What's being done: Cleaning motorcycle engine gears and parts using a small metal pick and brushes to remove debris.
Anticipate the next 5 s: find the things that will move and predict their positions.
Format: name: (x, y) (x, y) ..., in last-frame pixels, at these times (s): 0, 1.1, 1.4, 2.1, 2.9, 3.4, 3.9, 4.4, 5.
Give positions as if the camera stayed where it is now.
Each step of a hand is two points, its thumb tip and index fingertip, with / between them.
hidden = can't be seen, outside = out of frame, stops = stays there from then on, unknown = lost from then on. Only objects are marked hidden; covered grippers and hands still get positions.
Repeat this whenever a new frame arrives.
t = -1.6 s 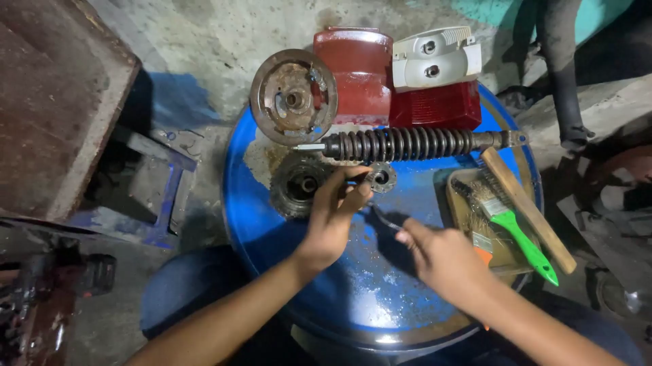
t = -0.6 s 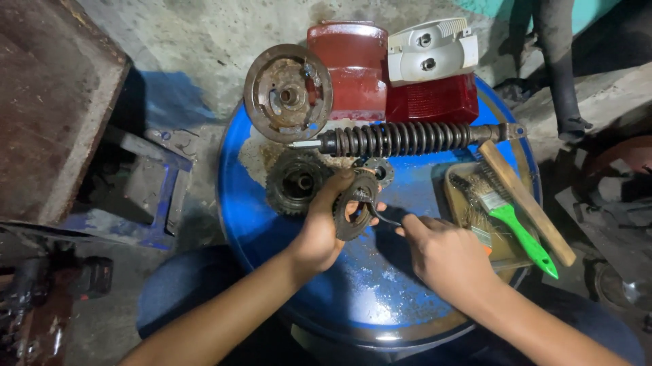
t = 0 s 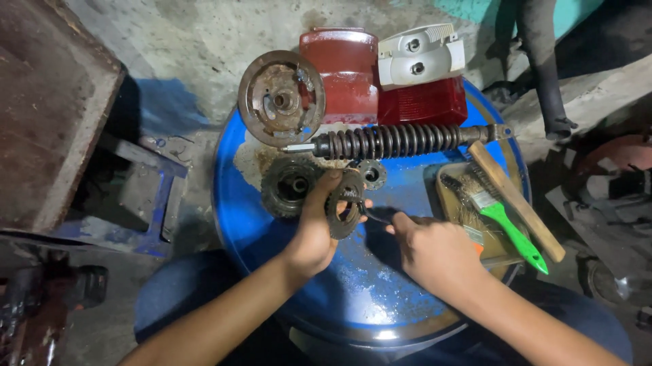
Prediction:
toothed metal ring gear: (344, 204) (342, 211) (345, 214) (340, 211) (346, 220) (344, 218) (344, 206) (343, 207) (344, 212)
left hand: (338, 172)/(355, 174) (332, 181)/(354, 180) (335, 181)/(358, 190) (320, 175)/(352, 182) (325, 186)/(362, 191) (325, 183)/(358, 186) (320, 173)/(357, 175) (321, 174)/(354, 172) (325, 181)/(354, 179)
right hand: (407, 237)/(405, 237) (410, 236)/(409, 240) (407, 235)/(407, 235) (406, 246)/(399, 230) (403, 244)/(397, 231) (405, 245)/(395, 227) (409, 239)/(400, 223) (408, 238)/(398, 219) (403, 237)/(394, 222)

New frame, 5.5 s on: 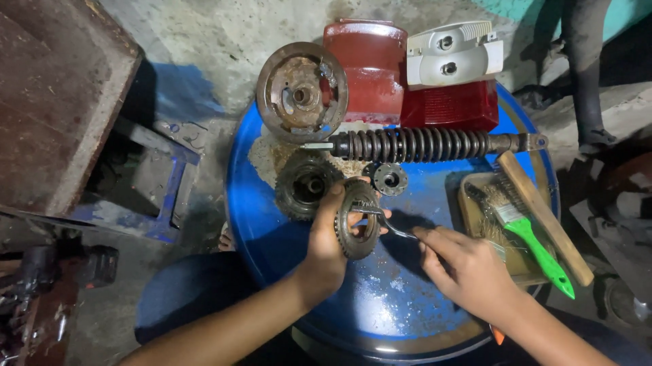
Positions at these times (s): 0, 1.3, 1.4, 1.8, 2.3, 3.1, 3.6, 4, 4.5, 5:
toothed metal ring gear: (358, 220) (366, 217) (367, 217) (370, 221) (372, 227) (366, 236) (365, 260) (365, 257) (375, 227) (369, 231)
small black wire brush: (410, 236) (415, 235) (416, 235) (417, 235) (419, 237) (422, 244) (424, 254) (422, 253) (441, 206) (440, 213)
left hand: (338, 188)/(369, 182) (351, 185)/(379, 184) (352, 184)/(378, 184) (357, 189)/(383, 188) (361, 193)/(386, 192) (355, 206)/(382, 204) (361, 227)/(382, 234) (363, 223)/(382, 234) (368, 188)/(402, 201) (365, 191)/(400, 206)
right hand: (426, 249)/(413, 232) (432, 246)/(419, 232) (433, 246)/(419, 232) (434, 245)/(421, 232) (436, 246)/(423, 233) (435, 250)/(426, 250) (435, 258)/(426, 249) (436, 254)/(427, 249) (457, 200)/(446, 188) (460, 210)/(475, 213)

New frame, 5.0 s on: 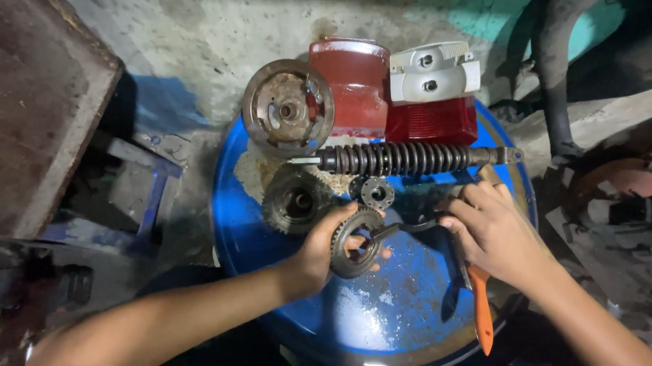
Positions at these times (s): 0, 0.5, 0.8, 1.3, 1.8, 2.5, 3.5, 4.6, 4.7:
toothed metal ring gear: (357, 244) (357, 242) (351, 236) (348, 231) (347, 230) (348, 229) (354, 235) (348, 240) (346, 240)
small black wire brush: (425, 225) (424, 226) (412, 233) (401, 251) (399, 253) (402, 244) (403, 250) (400, 258) (408, 250)
left hand: (352, 204)/(386, 218) (354, 204)/(385, 218) (352, 203)/(374, 206) (343, 197)/(368, 200) (341, 193)/(367, 200) (341, 195)/(365, 198) (351, 202)/(368, 204) (338, 206)/(364, 211) (335, 205)/(361, 206)
right hand: (444, 222)/(457, 224) (435, 232)/(451, 222) (424, 240)/(432, 234) (431, 266)/(412, 236) (417, 256)/(405, 247) (430, 252)/(412, 250) (424, 252)/(410, 255) (427, 262)/(414, 263) (441, 251)/(427, 255)

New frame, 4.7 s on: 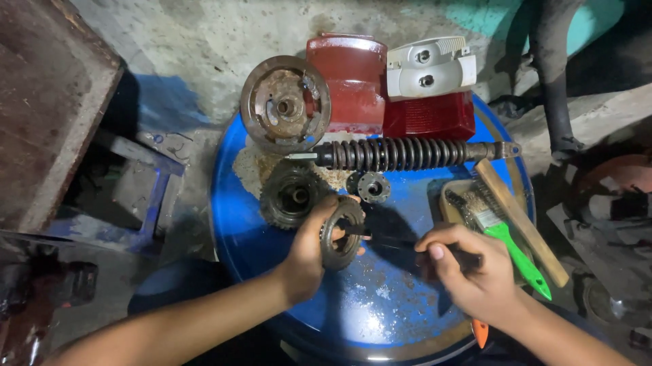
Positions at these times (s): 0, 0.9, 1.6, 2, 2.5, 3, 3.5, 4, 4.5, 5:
toothed metal ring gear: (342, 235) (349, 231) (347, 230) (357, 229) (357, 229) (345, 231) (348, 202) (351, 190) (340, 180) (338, 193)
small black wire brush: (402, 244) (397, 248) (398, 256) (395, 260) (407, 261) (406, 251) (398, 227) (401, 222) (383, 232) (394, 226)
left hand: (331, 200)/(358, 202) (344, 200)/(364, 198) (338, 195)/(366, 206) (350, 201)/(368, 197) (348, 199)/(368, 195) (333, 202)/(354, 198) (329, 168)/(358, 167) (343, 160)/(363, 155) (329, 167)/(355, 157) (326, 173)/(352, 157)
right hand: (435, 244)/(422, 249) (427, 249)/(415, 252) (423, 266)/(408, 266) (419, 269)/(406, 270) (437, 275)/(421, 272) (436, 264)/(422, 262) (427, 242)/(406, 232) (431, 247)/(414, 233) (414, 256)/(397, 247) (425, 252)/(408, 240)

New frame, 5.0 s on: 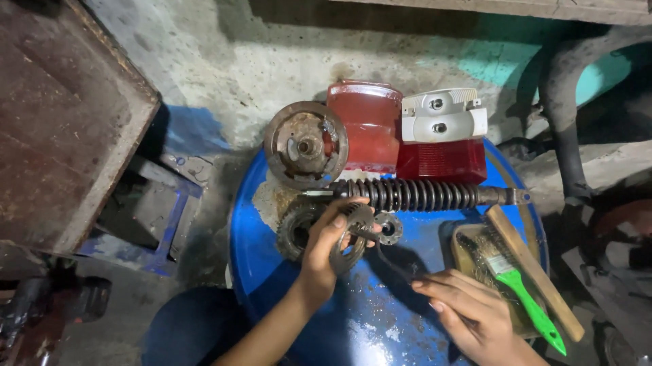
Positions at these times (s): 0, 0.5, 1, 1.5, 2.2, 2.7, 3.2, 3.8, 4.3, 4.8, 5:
toothed metal ring gear: (351, 239) (354, 239) (355, 245) (352, 240) (350, 244) (351, 244) (354, 245) (362, 249) (357, 249) (360, 252) (354, 247)
left hand: (342, 221)/(366, 204) (345, 219)/(371, 203) (345, 230)/(368, 209) (339, 228)/(360, 207) (340, 233)/(359, 214) (339, 231)/(360, 214) (342, 234)/(363, 218) (350, 239)/(371, 222) (346, 238)/(365, 221) (349, 240)/(371, 225) (344, 236)/(366, 222)
right hand: (434, 303)/(418, 288) (433, 304)/(416, 291) (445, 299)/(429, 287) (448, 286)/(435, 277) (429, 287)/(415, 275) (430, 288)/(415, 276) (428, 289)/(414, 277) (427, 293)/(414, 277) (437, 291)/(423, 279) (436, 292)/(422, 281) (446, 287)/(432, 276)

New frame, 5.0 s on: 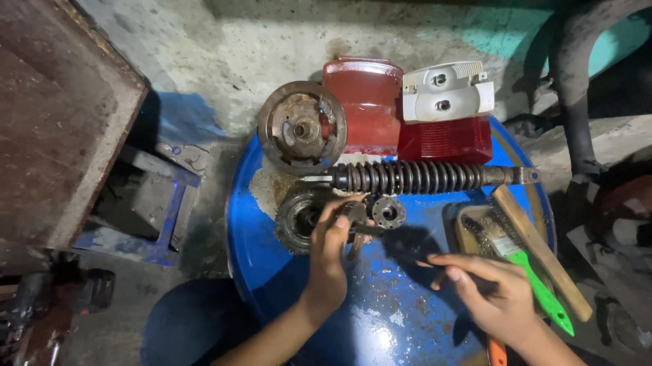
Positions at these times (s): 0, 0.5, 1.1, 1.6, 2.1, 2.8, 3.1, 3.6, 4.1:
small black wire brush: (412, 258) (410, 258) (404, 270) (407, 274) (402, 271) (414, 262) (405, 264) (413, 263) (415, 264)
right hand: (449, 270)/(435, 260) (448, 270)/(434, 259) (440, 284)/(428, 268) (445, 291)/(434, 276) (438, 287)/(427, 272) (452, 275)/(437, 262) (439, 280)/(426, 266) (452, 274)/(437, 263) (455, 278)/(438, 265)

